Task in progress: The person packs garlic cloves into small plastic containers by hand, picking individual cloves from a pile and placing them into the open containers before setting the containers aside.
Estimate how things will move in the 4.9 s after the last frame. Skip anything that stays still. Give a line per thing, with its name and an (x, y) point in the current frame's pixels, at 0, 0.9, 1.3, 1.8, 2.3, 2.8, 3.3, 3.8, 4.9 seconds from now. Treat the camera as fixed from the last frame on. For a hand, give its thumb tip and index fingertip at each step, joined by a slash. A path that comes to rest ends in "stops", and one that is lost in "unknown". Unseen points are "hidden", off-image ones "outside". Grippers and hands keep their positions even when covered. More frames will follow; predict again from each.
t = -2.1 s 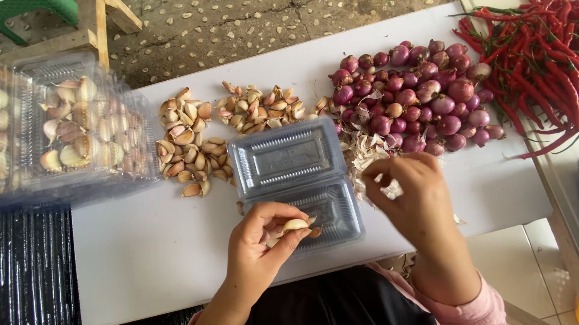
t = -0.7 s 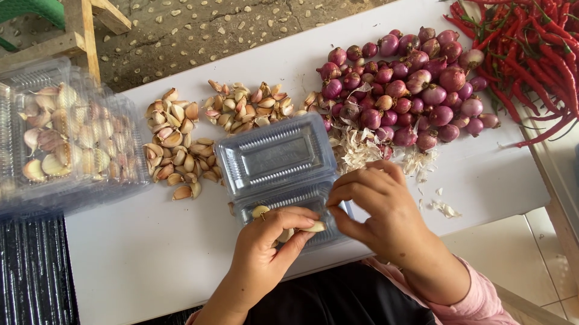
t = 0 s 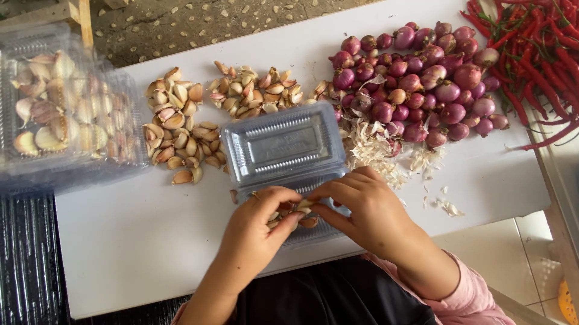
cream wedge-shaped garlic clove: hidden (195, 173) (276, 222) (296, 200) (283, 197) (288, 199) (290, 200) hidden hidden
plump pinkish garlic clove: (182, 177) (182, 177) (182, 177) (182, 177) (178, 176) (180, 179) (282, 200) (312, 203) (302, 202)
left hand: (303, 214)/(300, 200) (200, 180)/(186, 180) (259, 223)/(275, 214) (248, 201)/(250, 192) (173, 187)/(165, 176) (176, 186)/(170, 177) (269, 209)/(272, 197) (308, 215)/(306, 199) (310, 212)/(306, 204)
right hand: (311, 207)/(310, 199) (308, 202)/(307, 199) (290, 227)/(279, 202) (305, 203)/(300, 197) (302, 194)/(298, 194) (295, 197)/(296, 195) (294, 212)/(288, 182) (316, 210)/(315, 185) (316, 217)/(314, 197)

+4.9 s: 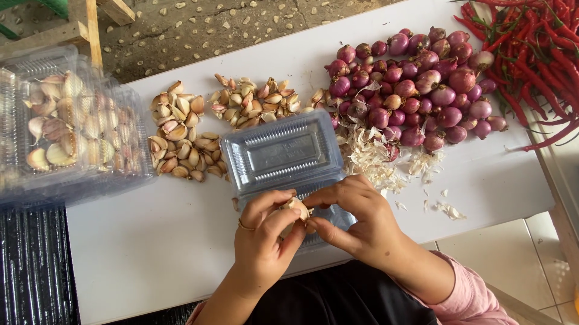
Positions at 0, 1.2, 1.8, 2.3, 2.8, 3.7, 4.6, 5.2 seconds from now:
plump pinkish garlic clove: (298, 209) (314, 211) (304, 209) (304, 207) (305, 216) (300, 208) (302, 215) (305, 221)
left hand: (303, 218)/(297, 211) (316, 229)/(304, 201) (312, 224)/(305, 198) (308, 217)/(301, 195) (310, 224)/(309, 202) (291, 213)/(285, 206) (305, 222)/(296, 208) (309, 228)/(302, 213)
right hand: (307, 223)/(305, 204) (328, 206)/(329, 192) (311, 203)/(314, 193) (315, 201)/(315, 194) (320, 197)/(322, 200) (312, 213)/(317, 204) (321, 202)/(324, 205) (318, 216)/(315, 211)

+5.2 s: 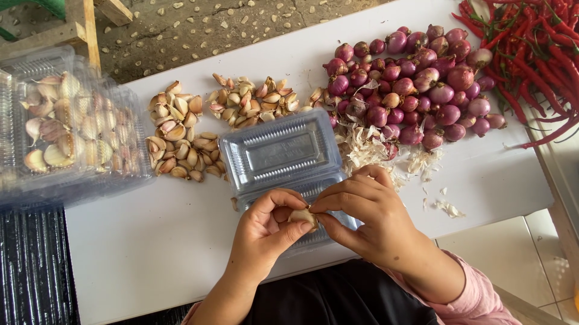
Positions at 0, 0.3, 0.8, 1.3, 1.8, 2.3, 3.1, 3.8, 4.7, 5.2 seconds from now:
plump pinkish garlic clove: (303, 218) (303, 217) (304, 214) (298, 208) (310, 215) (294, 199) (307, 211) (312, 195) hidden hidden
small pale garlic clove: hidden hidden hidden hidden hidden hidden hidden (188, 177) (286, 215) (288, 214)
left hand: (308, 226)/(300, 211) (311, 228)/(305, 210) (312, 227)/(306, 204) (295, 215)/(305, 191) (314, 226)/(311, 183) (294, 211)/(298, 176) (298, 224)/(273, 169) (191, 183)/(188, 178) (279, 223)/(279, 204) (285, 225)/(279, 205)
right hand: (317, 213)/(314, 209) (316, 209)/(320, 210) (318, 209)/(320, 211) (390, 163)/(398, 162) (323, 209)/(319, 204) (404, 161)/(393, 164) (315, 210)/(310, 199) (311, 201)/(308, 193) (290, 229)/(285, 212) (291, 225)/(293, 208)

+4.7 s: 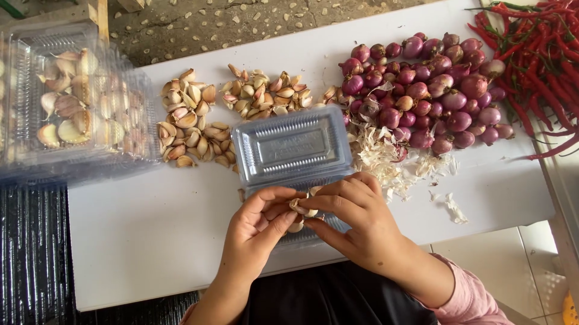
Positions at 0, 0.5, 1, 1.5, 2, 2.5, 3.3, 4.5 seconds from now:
small pale garlic clove: (301, 207) (303, 206) (312, 223) (334, 205) (332, 204) stops
orange-tan garlic clove: hidden hidden hidden hidden hidden (215, 161) (344, 199) (336, 218)
left hand: (293, 215)/(294, 196) (299, 217)/(293, 197) (300, 217)/(303, 209) (198, 175)/(194, 163) (203, 157)/(193, 140) (213, 159)/(208, 153) (310, 209)/(315, 190) (306, 210)/(307, 217)
right hand: (305, 220)/(303, 203) (306, 217)/(310, 200) (305, 230)/(305, 212) (329, 208)/(329, 200) (327, 213)/(327, 197) (323, 208)/(324, 198) (343, 207)/(340, 189) (350, 213)/(344, 209)

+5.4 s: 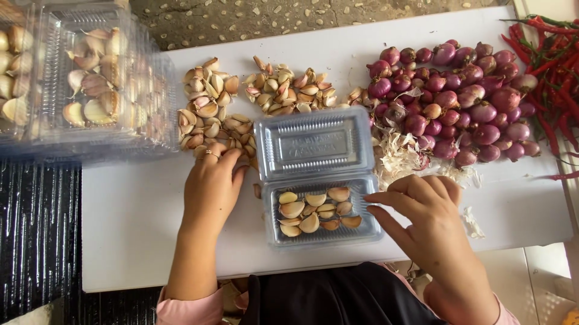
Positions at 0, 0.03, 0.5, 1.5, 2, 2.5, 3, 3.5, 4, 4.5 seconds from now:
small yellowish garlic clove: hidden hidden (240, 170) (336, 215) (341, 218) (335, 214) (354, 202) (357, 204) stops
left hand: (238, 169)/(237, 156) (238, 169)/(237, 158) (238, 175)/(241, 167) (333, 221)/(337, 205) (342, 227)/(343, 214) (337, 222)/(340, 208) (353, 213)/(352, 205) (314, 196)/(310, 184) (270, 186)/(263, 171) (275, 203)/(263, 170)
right hand: (369, 209)/(368, 198) (369, 209)/(366, 198) (360, 209)/(359, 202) (346, 212)/(349, 209) (357, 207)/(359, 212) (400, 178)/(404, 180) (379, 211)/(384, 197) (378, 196)/(359, 203) (375, 194)/(359, 193) (380, 188)/(377, 164)

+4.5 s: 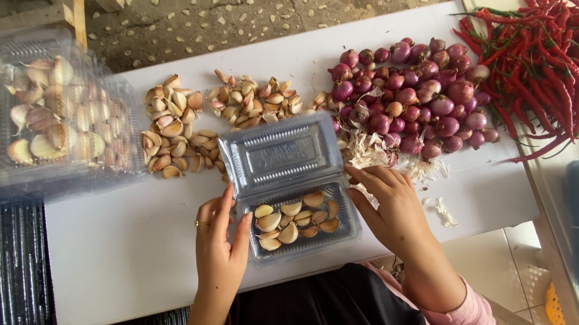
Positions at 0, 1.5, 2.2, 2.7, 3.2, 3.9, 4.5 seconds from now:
clear plastic clamshell container: (289, 185) (291, 193) (284, 197) (195, 233) (104, 276) (96, 298) (69, 318)
cream wedge-shaped garlic clove: (290, 209) (290, 209) (289, 214) (205, 248) (135, 277) (135, 280) (96, 270)
plump pinkish garlic clove: (313, 199) (313, 199) (314, 208) (232, 243) (150, 261) (132, 263) (107, 264)
small pale garlic clove: (318, 217) (318, 217) (318, 225) (235, 261) (161, 270) (154, 251) hidden
orange-tan garlic clove: (329, 226) (329, 226) (328, 234) (247, 274) (169, 274) (154, 254) (116, 256)
small yellowish garlic clove: (332, 209) (332, 209) (330, 216) (244, 258) (156, 265) (133, 255) (95, 261)
left hand: (247, 217)/(231, 186) (236, 204)/(234, 194) (235, 244)/(229, 208) (146, 290)/(145, 253) (98, 324)/(72, 294) outside (165, 309)/(145, 304)
right hand: (349, 191)/(344, 167) (349, 176)/(341, 179) (350, 158)/(346, 160) (266, 198)/(263, 187) (160, 242)/(149, 207) (135, 253)/(108, 230) (237, 268)/(211, 250)

